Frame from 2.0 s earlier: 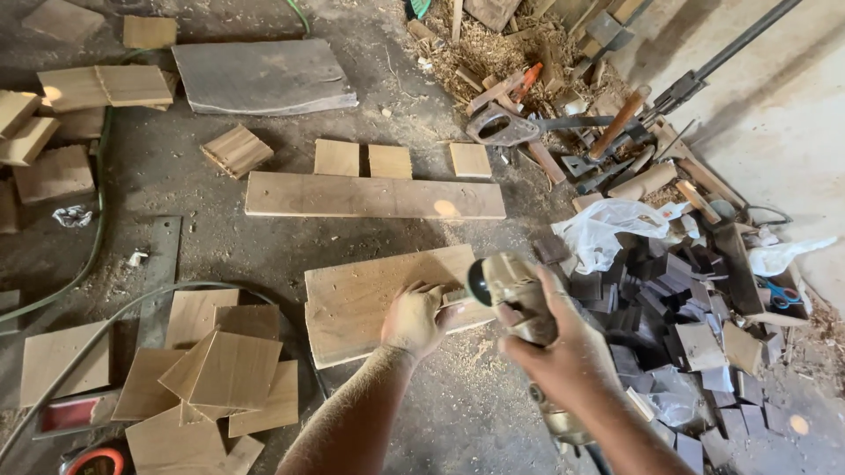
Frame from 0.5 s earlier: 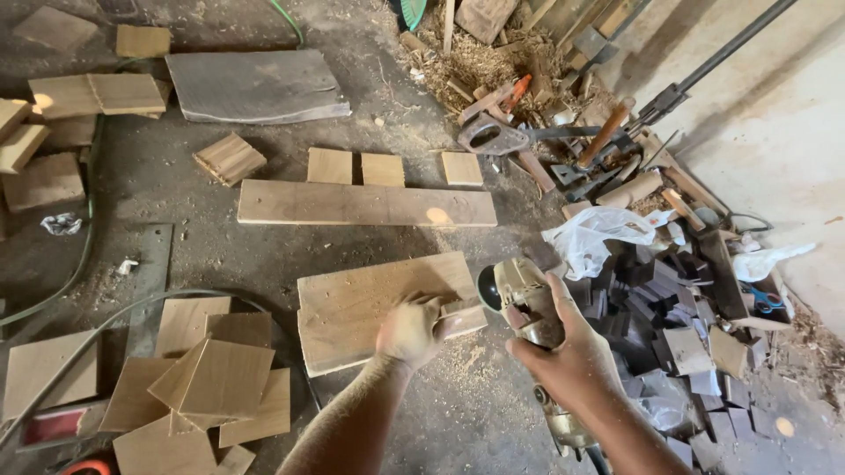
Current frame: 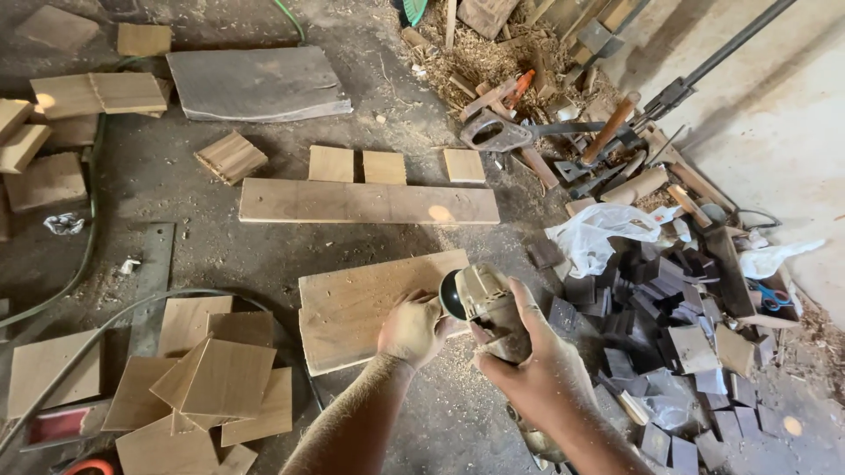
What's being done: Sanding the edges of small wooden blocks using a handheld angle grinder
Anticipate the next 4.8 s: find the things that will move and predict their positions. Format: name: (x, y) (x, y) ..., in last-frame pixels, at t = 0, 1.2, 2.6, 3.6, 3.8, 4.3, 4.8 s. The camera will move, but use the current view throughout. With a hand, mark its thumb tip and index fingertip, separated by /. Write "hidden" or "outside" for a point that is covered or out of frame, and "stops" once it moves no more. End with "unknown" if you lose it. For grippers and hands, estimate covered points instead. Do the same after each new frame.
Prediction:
handheld angle grinder: (502, 330) (625, 368) (505, 325) (508, 324) (513, 323) (656, 362) (657, 377)
small square wooden block: (450, 323) (483, 300) (456, 320) (458, 318) (460, 315) (469, 306) (471, 297)
left hand: (451, 316)/(450, 311) (476, 297)/(471, 301) (454, 316)/(455, 310) (456, 311)/(455, 310) (456, 313)/(452, 311) (462, 315)/(456, 271) (460, 299)/(459, 291)
right hand: (482, 364)/(521, 281) (601, 399)/(656, 315) (485, 354)/(524, 272) (488, 355)/(528, 267) (495, 352)/(535, 263) (631, 386)/(694, 318) (636, 431)/(675, 340)

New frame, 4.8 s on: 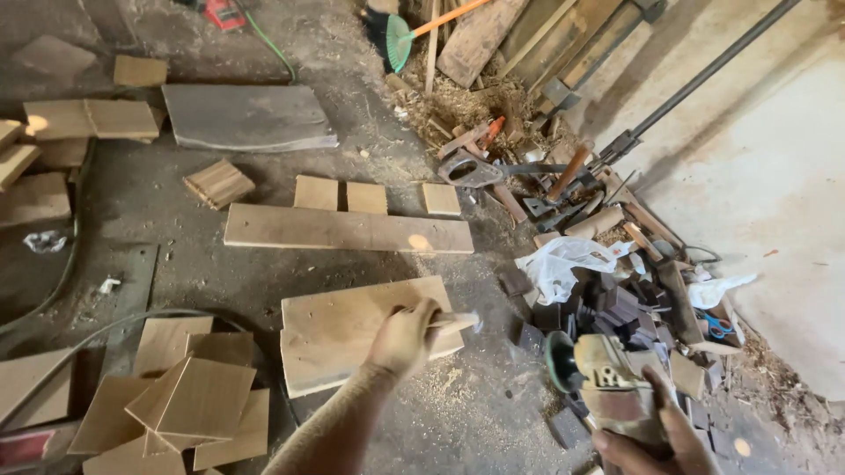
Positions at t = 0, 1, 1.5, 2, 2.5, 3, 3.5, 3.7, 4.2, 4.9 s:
handheld angle grinder: (618, 400) (511, 343) (482, 340) (515, 341) (479, 346) (506, 348) (487, 347) (516, 349) (564, 382) (528, 351)
small square wooden block: (449, 325) (441, 340) (438, 341) (444, 338) (436, 344) (442, 340) (439, 341) (443, 338) (456, 333) (450, 331)
left hand: (438, 326)/(438, 318) (433, 336)/(436, 329) (431, 338)/(435, 332) (431, 339)/(434, 334) (436, 342)/(434, 334) (434, 341)/(435, 336) (434, 343)/(436, 333) (434, 341)/(439, 332) (456, 344)/(459, 295) (435, 340)/(438, 327)
right hand: (599, 452)/(632, 366) (489, 369)/(533, 299) (464, 369)/(501, 292) (492, 369)/(531, 293) (461, 381)/(497, 299) (486, 378)/(527, 305) (471, 382)/(504, 301) (495, 380)/(532, 308) (542, 409)/(590, 349) (505, 380)/(549, 312)

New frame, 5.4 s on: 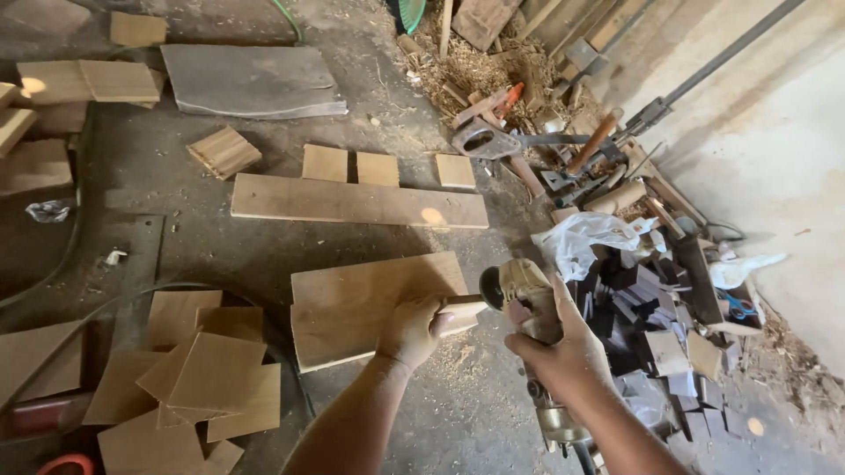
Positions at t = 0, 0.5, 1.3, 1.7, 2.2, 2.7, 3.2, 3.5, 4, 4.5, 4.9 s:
handheld angle grinder: (535, 321) (497, 320) (641, 353) (704, 377) (585, 351) (530, 321) (526, 322) (515, 324) (477, 323) (539, 322) (625, 349)
small square wooden block: (458, 310) (450, 317) (460, 317) (446, 317) (444, 316) (451, 314) (450, 316) (448, 317) (433, 326) (456, 318) (440, 313)
left hand: (446, 311)/(444, 306) (446, 312)/(448, 309) (440, 322)/(443, 310) (427, 324)/(424, 317) (427, 318)/(432, 310) (429, 316)/(434, 314) (428, 315)/(432, 316) (434, 315)/(430, 315) (434, 322)/(435, 310) (429, 319)/(434, 317) (427, 327)/(419, 307)
right hand: (507, 347)/(550, 269) (476, 351)/(518, 272) (616, 374)/(674, 304) (685, 420)/(714, 346) (559, 388)/(609, 304) (509, 356)/(554, 282) (505, 355)/(550, 283) (494, 358)/(539, 285) (462, 366)/(499, 283) (514, 351)/(564, 280) (601, 378)/(660, 311)

